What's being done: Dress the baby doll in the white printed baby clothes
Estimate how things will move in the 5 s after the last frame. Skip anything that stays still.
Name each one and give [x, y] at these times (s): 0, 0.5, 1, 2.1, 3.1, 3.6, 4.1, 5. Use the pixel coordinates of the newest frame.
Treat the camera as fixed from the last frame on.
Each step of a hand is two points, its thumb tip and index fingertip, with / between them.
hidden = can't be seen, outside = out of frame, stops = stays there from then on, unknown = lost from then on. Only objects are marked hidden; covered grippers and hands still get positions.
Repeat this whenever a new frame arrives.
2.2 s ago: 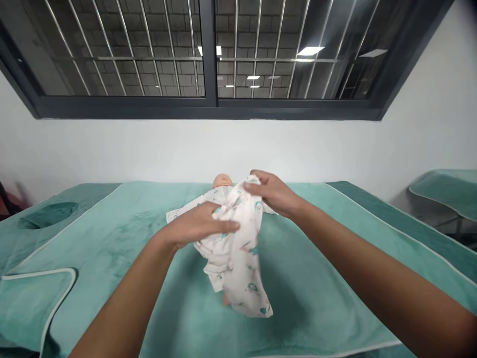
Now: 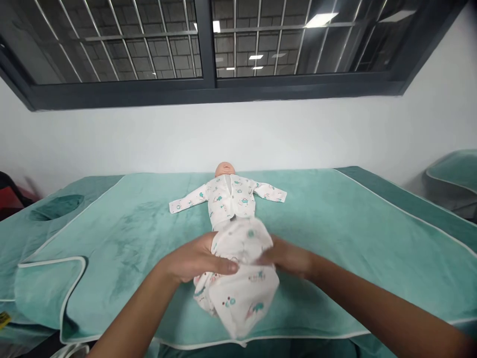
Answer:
white printed baby pants: [238, 276] [246, 298] [247, 290] [232, 243] [227, 239] [231, 241] [232, 243] [228, 286]
left hand: [241, 270]/[253, 248] [256, 264]/[255, 266] [258, 260]/[262, 255] [230, 211]/[226, 215] [224, 201]/[228, 197] [228, 216]/[232, 211] [233, 217]/[234, 212] [217, 288]/[216, 276]
right hand: [257, 256]/[238, 242] [268, 283]/[268, 292] [268, 268]/[257, 257] [258, 224]/[255, 219] [230, 211]/[224, 210] [228, 213]/[221, 213] [229, 213]/[222, 213] [227, 259]/[227, 258]

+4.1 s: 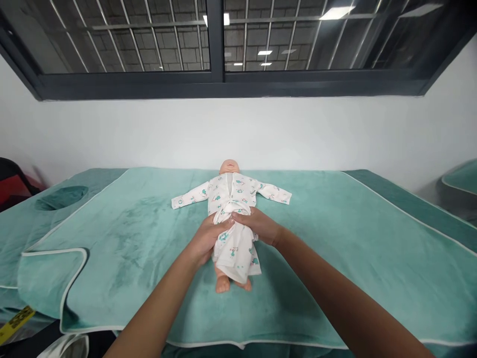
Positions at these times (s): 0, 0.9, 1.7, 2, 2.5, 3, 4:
white printed baby pants: [235, 245] [228, 288] [222, 267] [224, 256] [222, 247] [230, 252] [231, 250]
left hand: [237, 219]/[237, 212] [217, 290]/[216, 276] [206, 248]/[206, 248] [207, 230]/[205, 238] [202, 205]/[202, 219] [215, 228]/[216, 214] [204, 228]/[206, 229]
right hand: [233, 214]/[225, 213] [229, 260]/[228, 260] [227, 254]/[231, 251] [228, 240]/[230, 240] [230, 233]/[227, 232] [238, 215]/[243, 210] [249, 227]/[251, 231]

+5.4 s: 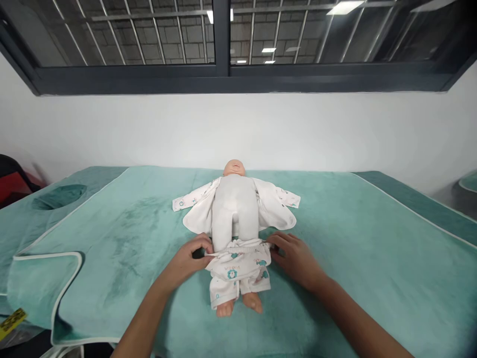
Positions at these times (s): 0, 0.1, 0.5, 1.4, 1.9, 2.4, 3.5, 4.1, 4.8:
white printed baby pants: [238, 268] [239, 266] [239, 257] [243, 254] [238, 241] [239, 240] [238, 237] stops
left hand: [214, 256]/[211, 258] [213, 257]/[210, 258] [202, 239]/[199, 245] [226, 232]/[227, 225] [218, 200]/[215, 204] [219, 194]/[219, 194] [222, 201]/[227, 204] [230, 203]/[232, 199] unknown
right hand: [272, 249]/[266, 248] [273, 245]/[268, 243] [284, 233]/[287, 232] [262, 220]/[252, 203] [257, 202]/[249, 197] [253, 193]/[256, 194] unknown

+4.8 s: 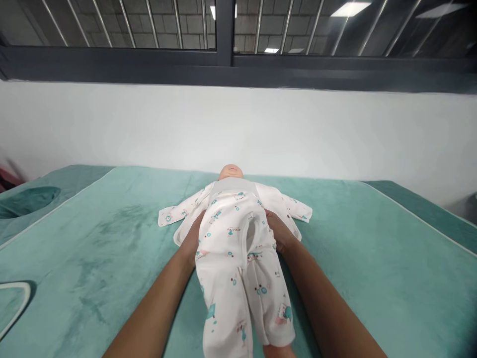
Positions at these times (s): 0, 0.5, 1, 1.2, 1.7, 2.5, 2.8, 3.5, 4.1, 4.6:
white printed baby pants: [238, 264] [237, 260] [238, 260] [240, 263] [239, 266] [239, 247] stops
right hand: [250, 216]/[245, 214] [254, 221]/[249, 217] [257, 217]/[256, 215] [265, 211]/[260, 204] [251, 204]/[251, 203] [246, 189]/[243, 193] [242, 184]/[242, 189] [254, 198]/[261, 208] [253, 205]/[247, 208] [251, 205]/[244, 205]

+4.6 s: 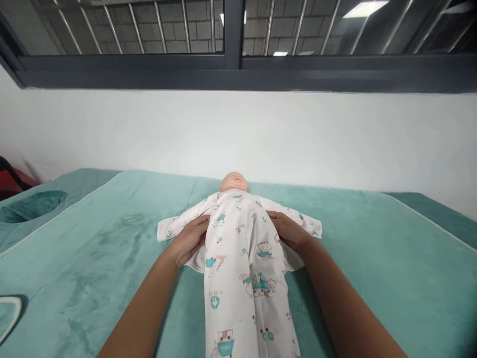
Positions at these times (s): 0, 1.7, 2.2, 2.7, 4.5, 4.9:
left hand: [219, 224]/[222, 219] [222, 226]/[227, 221] [225, 230]/[226, 215] [228, 232]/[231, 222] unknown
right hand: [258, 221]/[250, 220] [262, 243]/[254, 235] [258, 237]/[250, 232] [258, 235]/[249, 230] unknown

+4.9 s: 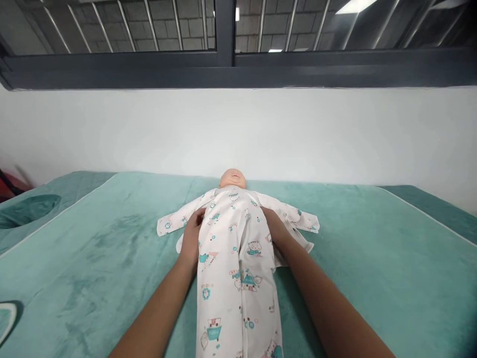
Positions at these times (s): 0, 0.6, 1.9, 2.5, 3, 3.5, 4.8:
white printed baby pants: [236, 268] [237, 268] [236, 269] [236, 267] [237, 265] [230, 277] [232, 280]
left hand: [212, 215]/[212, 210] [213, 208]/[213, 207] [194, 209]/[194, 210] [207, 209]/[206, 215] [207, 210]/[206, 216] [198, 293]/[197, 305] outside
right hand: [252, 220]/[249, 218] [258, 200]/[254, 199] [233, 188]/[235, 193] [237, 191]/[240, 195] [237, 188]/[240, 192] [242, 301]/[231, 285] outside

